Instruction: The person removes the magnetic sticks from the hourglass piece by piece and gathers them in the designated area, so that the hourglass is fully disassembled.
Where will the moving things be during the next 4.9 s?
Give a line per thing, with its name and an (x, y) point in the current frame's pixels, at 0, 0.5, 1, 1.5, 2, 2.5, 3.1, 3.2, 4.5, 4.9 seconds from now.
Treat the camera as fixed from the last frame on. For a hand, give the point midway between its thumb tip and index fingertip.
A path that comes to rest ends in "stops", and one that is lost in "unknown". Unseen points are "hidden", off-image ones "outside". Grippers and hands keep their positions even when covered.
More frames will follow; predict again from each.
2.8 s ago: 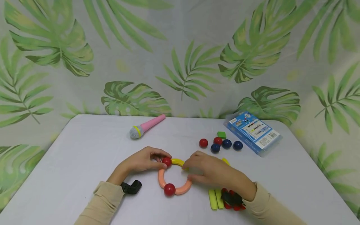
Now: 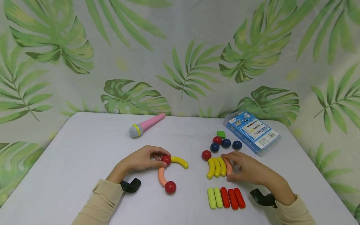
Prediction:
red magnetic ball: (206, 155) (206, 155) (202, 154) (202, 152) (203, 153) (206, 157) (209, 136) stops
yellow curved magnetic stick: (180, 161) (180, 161) (180, 161) (180, 161) (180, 161) (180, 161) (180, 161) (180, 161) (180, 165) (186, 172)
right hand: (224, 167) (214, 156) (205, 156) (204, 154) (205, 154) (206, 158) (209, 133) (209, 133) (185, 173) (188, 170)

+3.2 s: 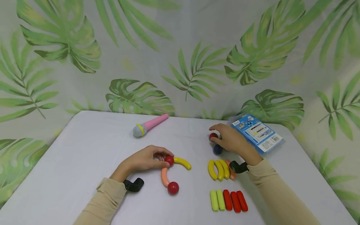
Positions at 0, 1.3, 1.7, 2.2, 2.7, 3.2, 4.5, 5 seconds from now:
yellow curved magnetic stick: (183, 162) (183, 166) (189, 173) (226, 162) (239, 174) (231, 174) hidden hidden
right hand: (212, 135) (187, 174) (191, 171) (224, 162) (237, 167) (230, 167) (214, 175) (211, 174)

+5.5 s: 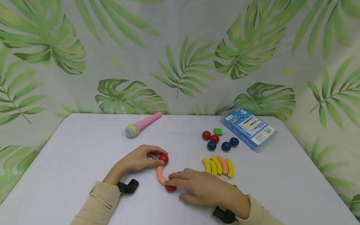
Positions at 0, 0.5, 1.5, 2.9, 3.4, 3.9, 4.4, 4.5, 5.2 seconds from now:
red magnetic ball: (170, 187) (179, 195) (192, 177) (228, 133) (226, 135) (222, 138) stops
pink curved magnetic stick: (160, 175) (168, 181) (180, 182) stops
right hand: (175, 189) (178, 197) (190, 179) (230, 132) (228, 133) (224, 135) (214, 138) (209, 142) (203, 154)

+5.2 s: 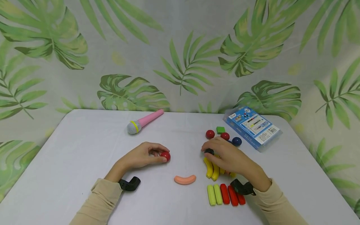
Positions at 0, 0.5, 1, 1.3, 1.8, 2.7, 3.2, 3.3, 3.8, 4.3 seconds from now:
pink curved magnetic stick: (185, 181) (185, 181) (183, 182) (187, 175) (202, 154) (204, 151) (204, 149) (203, 151) (198, 169) (204, 170)
right hand: (206, 153) (191, 177) (185, 184) (189, 175) (202, 154) (205, 151) (206, 150) (205, 152) (201, 166) (206, 160)

